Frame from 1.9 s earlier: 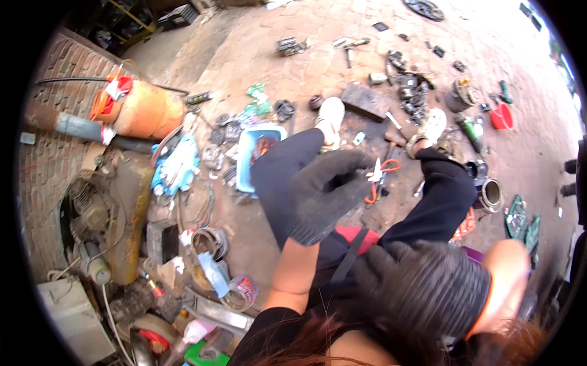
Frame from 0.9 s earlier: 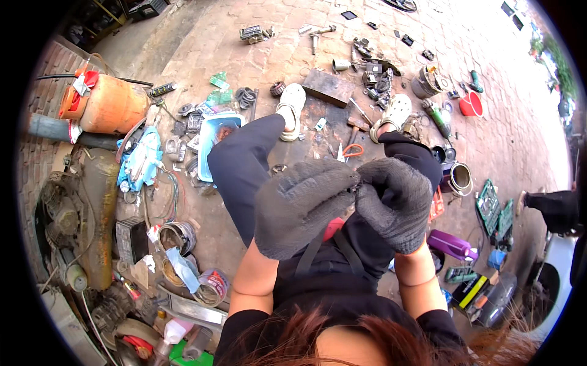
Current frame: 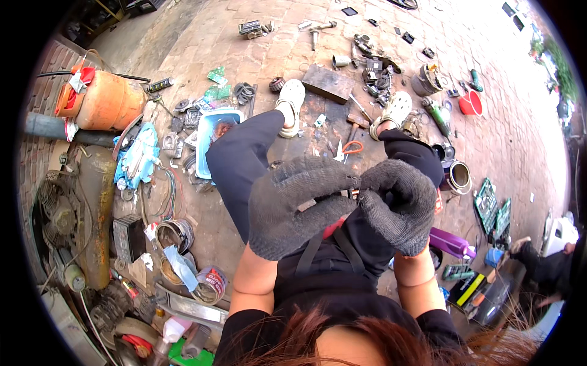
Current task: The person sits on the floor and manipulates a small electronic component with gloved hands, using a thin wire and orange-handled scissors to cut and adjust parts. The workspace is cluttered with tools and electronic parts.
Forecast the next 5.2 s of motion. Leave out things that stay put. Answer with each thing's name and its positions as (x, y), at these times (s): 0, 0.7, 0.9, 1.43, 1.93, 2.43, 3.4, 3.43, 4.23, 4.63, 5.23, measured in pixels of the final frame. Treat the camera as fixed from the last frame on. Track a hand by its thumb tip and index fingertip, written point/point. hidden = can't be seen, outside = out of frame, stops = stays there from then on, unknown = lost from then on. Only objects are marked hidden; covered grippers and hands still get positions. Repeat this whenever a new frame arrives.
small electronic coil component: (352, 193) (354, 194) (351, 193) (346, 192) (345, 194) (347, 195) (343, 193) (343, 193) (346, 192) (333, 189) (324, 184)
thin copper wire: hidden hidden (372, 195) (393, 178) (381, 191) (380, 187) (379, 180) (386, 179) (405, 173) (393, 194) (398, 193)
left hand: (348, 206)/(347, 178) (347, 206)/(348, 179) (345, 205)/(346, 177) (341, 205)/(342, 176) (335, 207)/(335, 181) (343, 207)/(343, 179) (339, 204)/(341, 176) (339, 203)/(340, 176) (338, 201)/(339, 176) (333, 202)/(329, 175) (319, 196)/(320, 166)
right hand: (363, 197)/(366, 183) (363, 199)/(369, 181) (387, 198)/(390, 183) (409, 205)/(412, 160) (377, 190)/(383, 182) (366, 210)/(375, 168) (364, 193)/(371, 174) (370, 189)/(376, 173) (388, 179)/(385, 164) (447, 183)/(439, 195) (480, 182)/(463, 202)

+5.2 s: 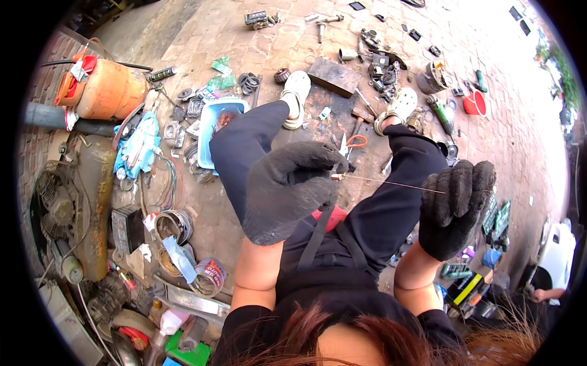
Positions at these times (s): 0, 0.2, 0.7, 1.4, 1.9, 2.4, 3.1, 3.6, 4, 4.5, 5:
small electronic coil component: (336, 175) (332, 165) (319, 169) (268, 142) (271, 139) (318, 153) (311, 149) (294, 147) (320, 156) (323, 156) (305, 150)
thin copper wire: (409, 187) (419, 189) (427, 184) (412, 152) (419, 157) (389, 149) (425, 143) (458, 147) (364, 146) (351, 147) (430, 148)
left hand: (329, 187)/(332, 156) (325, 174)/(325, 148) (309, 176)/(311, 146) (264, 151)/(260, 124) (268, 151)/(263, 124) (309, 163)/(312, 137) (306, 165)/(303, 134) (293, 162)/(288, 130) (314, 169)/(314, 139) (317, 164)/(319, 141) (304, 166)/(301, 133)
right hand: (490, 179)/(474, 198) (499, 183)/(485, 204) (514, 186)/(505, 194) (528, 182)/(520, 197) (530, 188)/(525, 187) (390, 159)/(395, 131) (434, 145)/(436, 136) (482, 145)/(482, 139) (362, 157)/(366, 126) (347, 141)/(344, 131) (469, 146)/(464, 130)

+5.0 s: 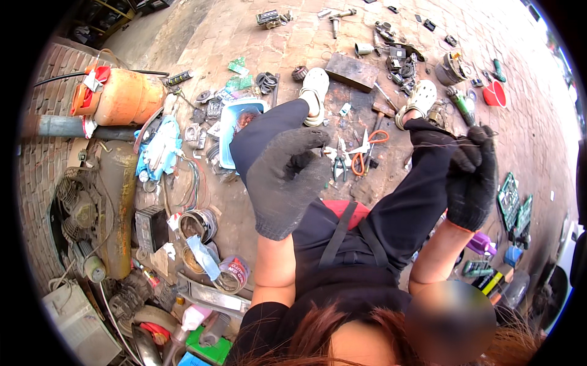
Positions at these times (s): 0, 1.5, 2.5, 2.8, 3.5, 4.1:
small electronic coil component: (322, 152) (327, 152) (331, 159) (337, 160) (303, 151) (325, 156)
thin copper wire: (449, 145) (420, 133) (392, 144) (365, 159) (464, 148) (378, 141)
left hand: (322, 167)/(317, 135) (321, 168)/(319, 138) (322, 173)/(320, 144) (330, 174)/(330, 145) (300, 164)/(292, 135) (317, 170)/(313, 139)
right hand: (488, 143)/(483, 125) (411, 140)/(416, 125) (402, 146)/(399, 124) (347, 170)/(353, 139) (500, 150)/(493, 124) (383, 149)/(386, 115)

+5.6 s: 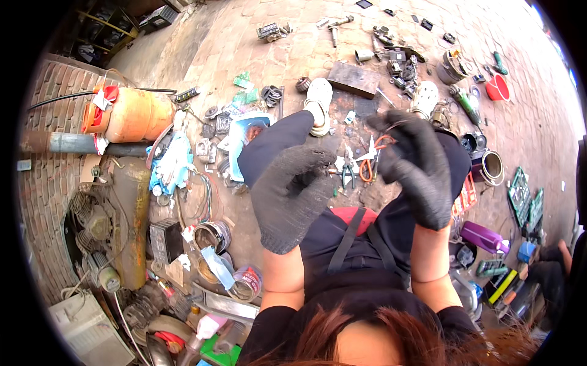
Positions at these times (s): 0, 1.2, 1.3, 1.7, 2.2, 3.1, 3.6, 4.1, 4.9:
small electronic coil component: (330, 171) (266, 163) (260, 163) (195, 177) (242, 172) (331, 177) (302, 171) (319, 172) (305, 169)
thin copper wire: (390, 137) hidden hidden hidden hidden (350, 174) (420, 137) (347, 166) (430, 152)
left hand: (321, 182)/(317, 154) (268, 176)/(255, 152) (260, 176)/(247, 153) (197, 183)/(189, 168) (241, 180)/(231, 158) (326, 188)/(324, 162) (306, 185)/(298, 161) (314, 186)/(308, 163) (309, 179)/(297, 158)
right hand: (395, 164)/(395, 116) (525, 133)/(523, 124) (529, 132)/(527, 125) (529, 113)/(525, 103) (393, 153)/(392, 126) (343, 185)/(342, 164) (435, 142)/(428, 123) (328, 195)/(333, 159) (444, 150)/(443, 137)

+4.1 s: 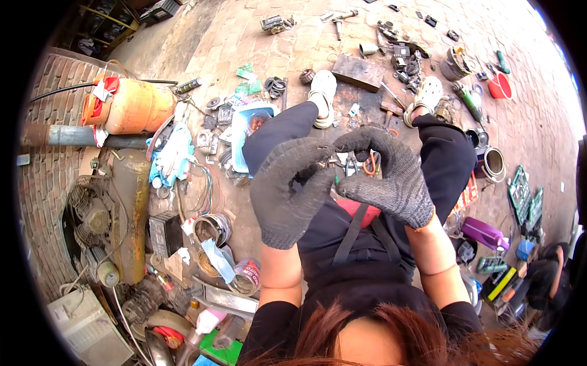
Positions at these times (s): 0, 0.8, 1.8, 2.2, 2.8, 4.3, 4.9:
small electronic coil component: (329, 160) (315, 157) (283, 143) (246, 142) (287, 146) (381, 141) (370, 156)
thin copper wire: (358, 154) (438, 142) (465, 144) (453, 141) hidden hidden hidden
left hand: (323, 174)/(318, 150) (318, 167)/(307, 145) (282, 152)/(273, 132) (244, 153)/(240, 129) (290, 158)/(277, 134) (288, 157)/(266, 119) (361, 182)/(351, 141)
right hand: (339, 183)/(344, 147) (452, 141)/(451, 127) (519, 157)/(504, 136) (525, 142)/(513, 127) (433, 135)/(425, 107) (385, 146)/(374, 143) (376, 162)/(372, 156)

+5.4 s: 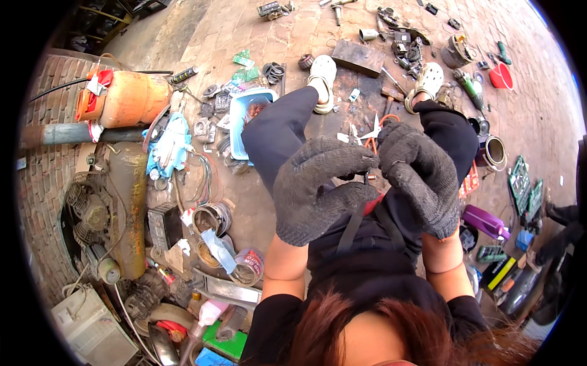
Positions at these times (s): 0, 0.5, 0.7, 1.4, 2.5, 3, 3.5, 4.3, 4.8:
small electronic coil component: (370, 174) (356, 165) (344, 162) (315, 150) (322, 161) (335, 155) (332, 158) (313, 151) (272, 141)
thin copper wire: (383, 151) (406, 173) (421, 165) (439, 146) (408, 139) (396, 144) (442, 146) (438, 154) (446, 140)
left hand: (372, 193)/(366, 157) (359, 186)/(344, 144) (343, 179)/(331, 140) (320, 166)/(304, 136) (324, 173)/(314, 145) (330, 166)/(324, 143) (335, 172)/(325, 142) (315, 164)/(299, 133) (279, 153)/(264, 127)
right hand: (391, 176)/(387, 167) (430, 172)/(419, 172) (471, 150)/(447, 145) (495, 110)/(483, 103) (409, 143)/(404, 134) (424, 123)/(402, 119) (470, 117)/(451, 98) (511, 133)/(495, 97) (538, 118)/(529, 116)

